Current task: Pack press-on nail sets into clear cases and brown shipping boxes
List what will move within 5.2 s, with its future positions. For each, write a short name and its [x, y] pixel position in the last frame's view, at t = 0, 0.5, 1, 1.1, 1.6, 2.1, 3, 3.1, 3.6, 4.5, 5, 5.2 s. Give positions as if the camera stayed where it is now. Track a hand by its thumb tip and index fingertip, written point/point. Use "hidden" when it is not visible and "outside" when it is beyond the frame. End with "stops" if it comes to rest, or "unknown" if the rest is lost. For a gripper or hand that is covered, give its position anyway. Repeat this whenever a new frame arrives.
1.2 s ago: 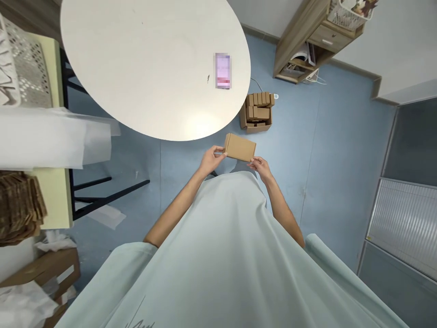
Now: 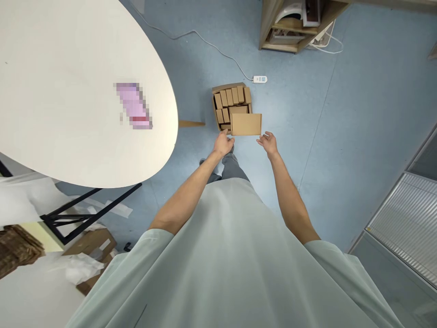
small brown cardboard box: [246, 124] [239, 113] [239, 113] [239, 113] hidden hidden hidden hidden hidden hidden hidden hidden
left hand: [233, 139]/[233, 130] [221, 151]/[220, 146] [164, 176]/[170, 170] [146, 188]/[154, 180] [61, 235]/[74, 222] outside outside outside outside outside outside outside
right hand: [257, 131]/[261, 131] [253, 139]/[255, 138] [189, 151]/[198, 147] [166, 162]/[177, 155] [66, 219]/[87, 204] outside/[5, 202] outside outside outside outside outside outside

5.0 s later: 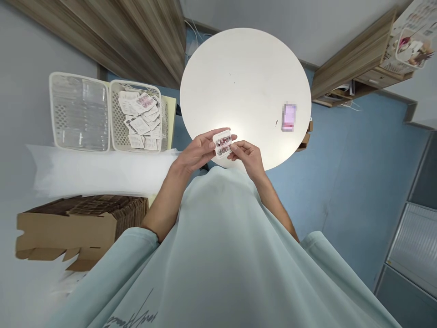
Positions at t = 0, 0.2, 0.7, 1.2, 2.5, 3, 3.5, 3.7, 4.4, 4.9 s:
press-on nail card: [223, 143] [220, 140] [217, 145] [212, 156] [212, 156] [211, 150] [216, 147] [217, 145] [221, 149] [221, 151]
left hand: [219, 142]/[229, 131] [221, 141]/[222, 129] [212, 145]/[208, 140] [206, 157]/[215, 143] [207, 161]/[216, 145] [216, 155]/[212, 139] [211, 150]/[207, 144] [213, 150]/[207, 145] [217, 152]/[213, 151] [217, 149]/[215, 147]
right hand: [230, 143]/[230, 147] [222, 149]/[229, 149] [222, 149]/[226, 154] [216, 157]/[218, 159] [216, 158]/[217, 156] [207, 160]/[215, 159] [221, 151]/[226, 152] [226, 146]/[225, 152] [230, 146]/[231, 143] [230, 153]/[228, 155]

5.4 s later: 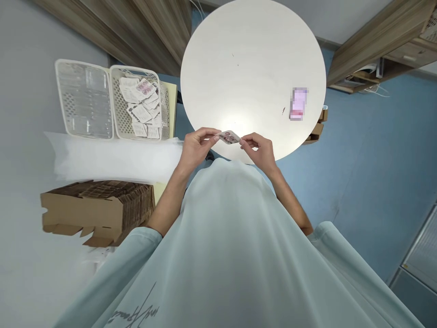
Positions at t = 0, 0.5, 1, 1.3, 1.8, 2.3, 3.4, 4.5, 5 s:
press-on nail card: [229, 137] [234, 138] [215, 135] [214, 131] stops
clear plastic hinged case: hidden hidden hidden hidden hidden hidden [150, 119] [226, 139] [204, 139]
left hand: [224, 136]/[221, 135] [230, 135]/[225, 124] [211, 138]/[209, 133] [202, 139]/[202, 133] [129, 128]/[126, 125] [109, 93]/[88, 86] [159, 133]/[148, 109] [224, 148]/[223, 132] [194, 132]/[201, 135]
right hand: [239, 140]/[238, 144] [241, 138]/[243, 144] [217, 135]/[223, 138] [222, 139]/[224, 138] [181, 135]/[191, 134] [140, 131]/[155, 131] [140, 131]/[156, 116] [228, 145]/[226, 122] [215, 159]/[218, 143]

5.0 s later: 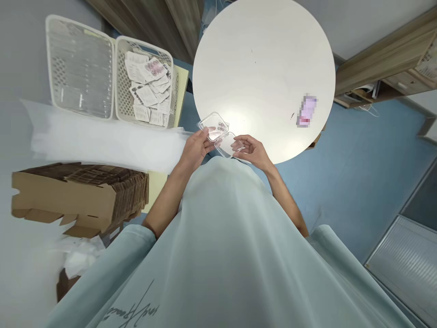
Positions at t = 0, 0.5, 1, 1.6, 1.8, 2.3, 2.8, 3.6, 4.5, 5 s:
press-on nail card: [223, 127] [224, 126] [225, 128] [239, 130] [227, 143] [224, 150] [222, 149] [226, 151] [224, 142] [224, 137]
clear plastic hinged case: [220, 135] [184, 140] [181, 144] [220, 134] [224, 136] [225, 137] [223, 136] [227, 138] [224, 141] [224, 136]
left hand: [212, 126]/[216, 130] [178, 136]/[179, 134] [174, 139]/[178, 139] [215, 128]/[217, 126] [220, 129]/[223, 128] [220, 130]/[221, 128] [219, 130]/[221, 129] [221, 141]/[225, 142] [219, 134]/[223, 129] [219, 143]/[215, 128]
right hand: [231, 157]/[232, 141] [221, 130]/[227, 124] [226, 130]/[229, 127] [238, 133]/[244, 124] [227, 143]/[231, 136] [226, 148]/[224, 142] [227, 142]/[226, 138] [237, 118]/[235, 119] [228, 149]/[233, 150] [226, 141]/[231, 148]

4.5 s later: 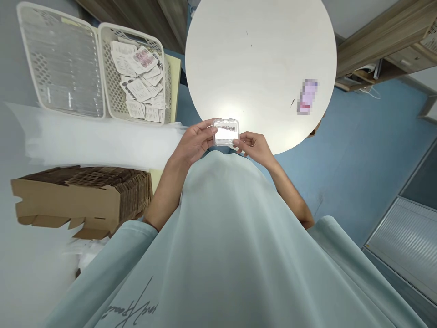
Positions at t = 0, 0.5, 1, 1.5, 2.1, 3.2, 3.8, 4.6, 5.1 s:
press-on nail card: [226, 133] [225, 128] [218, 124] stops
clear plastic hinged case: [226, 132] [225, 127] [218, 123] stops
white foam wrapping sheet: hidden hidden hidden hidden hidden [92, 142] [135, 125] [254, 134] [255, 120]
left hand: [221, 125]/[223, 120] [221, 134]/[214, 120] [214, 129]/[209, 121] [214, 133]/[213, 127] [194, 140]/[194, 133] [135, 149]/[147, 148] [182, 139]/[182, 132] [254, 127]/[251, 131] [274, 126]/[273, 126]
right hand: [230, 140]/[235, 142] [228, 132]/[233, 139] [220, 126]/[225, 132] [225, 130]/[224, 132] [222, 131]/[221, 132] [152, 147]/[156, 145] unknown

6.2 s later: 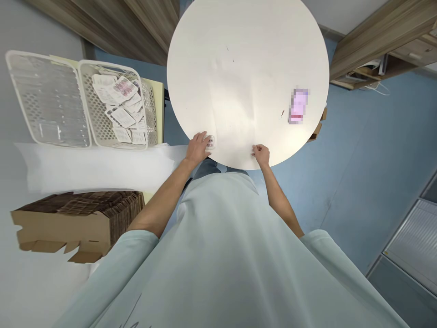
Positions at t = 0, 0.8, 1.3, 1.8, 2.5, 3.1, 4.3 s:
press-on nail card: [210, 141] [229, 142] [230, 142] hidden hidden hidden hidden
clear plastic hinged case: [209, 141] [228, 142] [230, 142] [222, 144] stops
white foam wrapping sheet: [232, 117] [232, 116] [232, 118] [223, 117] [222, 114] [226, 113] [219, 114]
left hand: [213, 152]/[213, 137] [226, 149]/[229, 136] [228, 149]/[231, 137] [218, 142]/[220, 136] [219, 145]/[220, 147] [218, 142]/[217, 139] [223, 148]/[223, 140]
right hand: [253, 145]/[253, 150] [252, 146]/[252, 148] [248, 147]/[247, 149] [224, 148]/[222, 151] [232, 144]/[235, 143] [229, 144]/[232, 147] [231, 144]/[229, 139]

